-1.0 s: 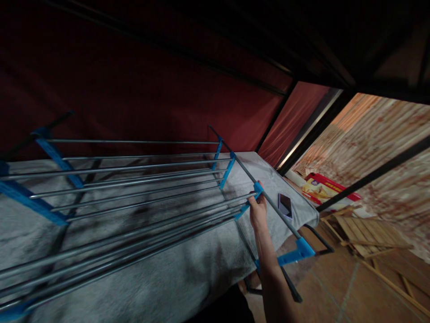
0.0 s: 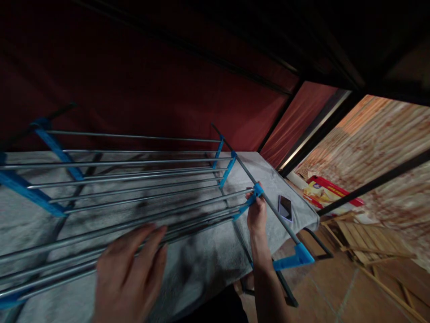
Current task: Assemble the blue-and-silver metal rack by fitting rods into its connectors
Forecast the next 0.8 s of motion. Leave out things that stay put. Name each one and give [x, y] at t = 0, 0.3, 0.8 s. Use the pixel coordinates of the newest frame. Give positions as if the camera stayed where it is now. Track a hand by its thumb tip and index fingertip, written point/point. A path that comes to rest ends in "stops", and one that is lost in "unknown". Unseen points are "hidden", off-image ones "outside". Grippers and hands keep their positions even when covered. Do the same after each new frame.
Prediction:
left hand: [179, 238]/[187, 219] [230, 199]/[234, 193] [233, 202]/[235, 202]

